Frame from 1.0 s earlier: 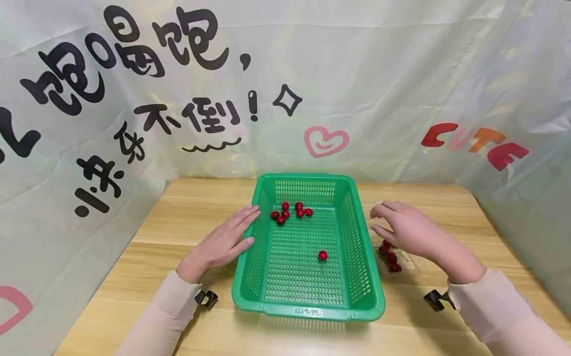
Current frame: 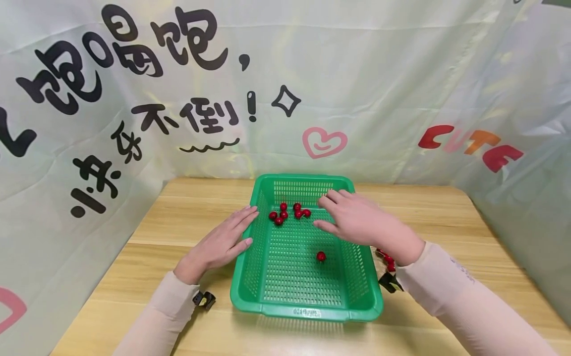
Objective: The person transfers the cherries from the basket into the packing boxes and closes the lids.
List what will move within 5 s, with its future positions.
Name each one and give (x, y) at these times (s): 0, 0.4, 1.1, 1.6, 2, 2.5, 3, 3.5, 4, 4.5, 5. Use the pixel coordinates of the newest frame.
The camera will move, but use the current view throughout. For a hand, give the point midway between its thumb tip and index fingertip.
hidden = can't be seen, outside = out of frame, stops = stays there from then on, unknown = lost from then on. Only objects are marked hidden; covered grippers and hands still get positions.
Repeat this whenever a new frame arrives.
red cherry: (320, 256) (320, 256) (320, 256) hidden hidden hidden hidden hidden hidden hidden (293, 229)
right hand: (323, 218) (306, 222) (303, 239) (308, 250) (318, 252) (324, 256) (319, 254) (315, 256) (312, 258) (305, 244) (298, 230)

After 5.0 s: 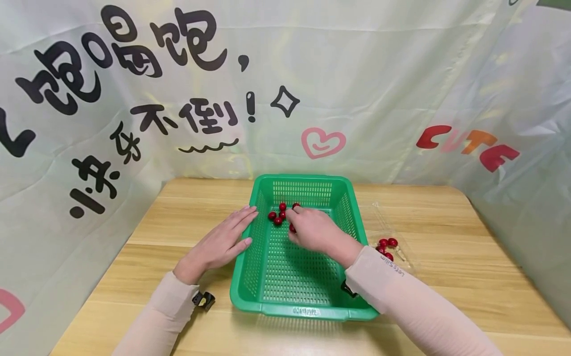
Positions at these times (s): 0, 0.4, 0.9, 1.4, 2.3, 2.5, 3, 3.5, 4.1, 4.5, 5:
red cherry: (293, 228) (292, 219) (298, 211) (311, 204) (359, 200) (370, 202) (388, 213) (403, 225) (404, 241) (403, 249) (400, 263)
right hand: (297, 230) (296, 218) (301, 214) (314, 206) (361, 203) (372, 206) (391, 217) (403, 227) (405, 245) (403, 255) (404, 256)

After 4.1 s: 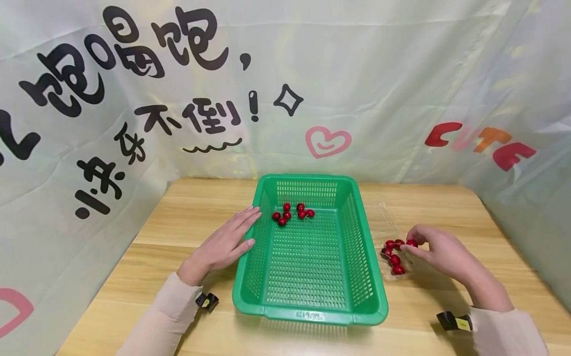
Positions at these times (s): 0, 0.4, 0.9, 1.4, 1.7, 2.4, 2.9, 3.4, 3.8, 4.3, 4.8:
red cherry: (411, 243) (411, 251) (408, 266) stops
right hand: (412, 247) (411, 257) (411, 259) (402, 239) (389, 226) (346, 208) (319, 198) (297, 196) (283, 198) (280, 206) (281, 217)

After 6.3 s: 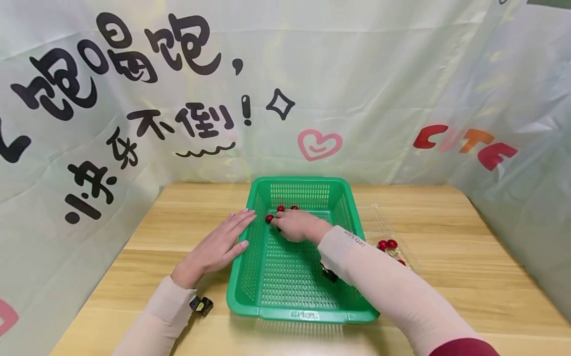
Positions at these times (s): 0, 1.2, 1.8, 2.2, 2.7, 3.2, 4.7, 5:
red cherry: (277, 227) (278, 229) hidden hidden hidden hidden (364, 201) (378, 209)
right hand: (278, 230) (282, 231) (276, 223) (275, 218) (278, 209) (294, 199) (368, 201) (382, 211)

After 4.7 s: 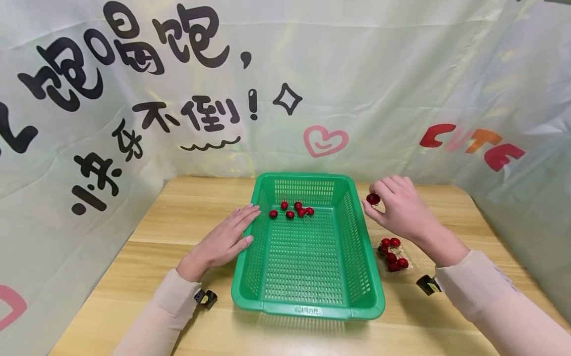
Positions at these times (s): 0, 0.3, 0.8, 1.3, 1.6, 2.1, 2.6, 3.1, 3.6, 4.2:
red cherry: (373, 199) (386, 207) (395, 228) (387, 250) (388, 249) (383, 254) stops
right hand: (375, 199) (389, 210) (396, 233) (389, 253) (387, 255) (388, 250) (386, 256) (383, 240) (370, 218) (334, 203)

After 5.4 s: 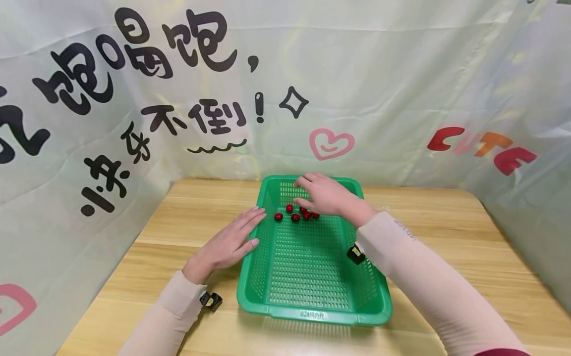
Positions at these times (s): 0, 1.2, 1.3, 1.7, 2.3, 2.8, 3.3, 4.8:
red cherry: (295, 218) (295, 218) (295, 218) (296, 216) (297, 217) (298, 219) (296, 216) (294, 201)
right hand: (300, 196) (292, 210) (293, 212) (295, 217) (297, 220) (302, 224) (299, 221) (298, 205)

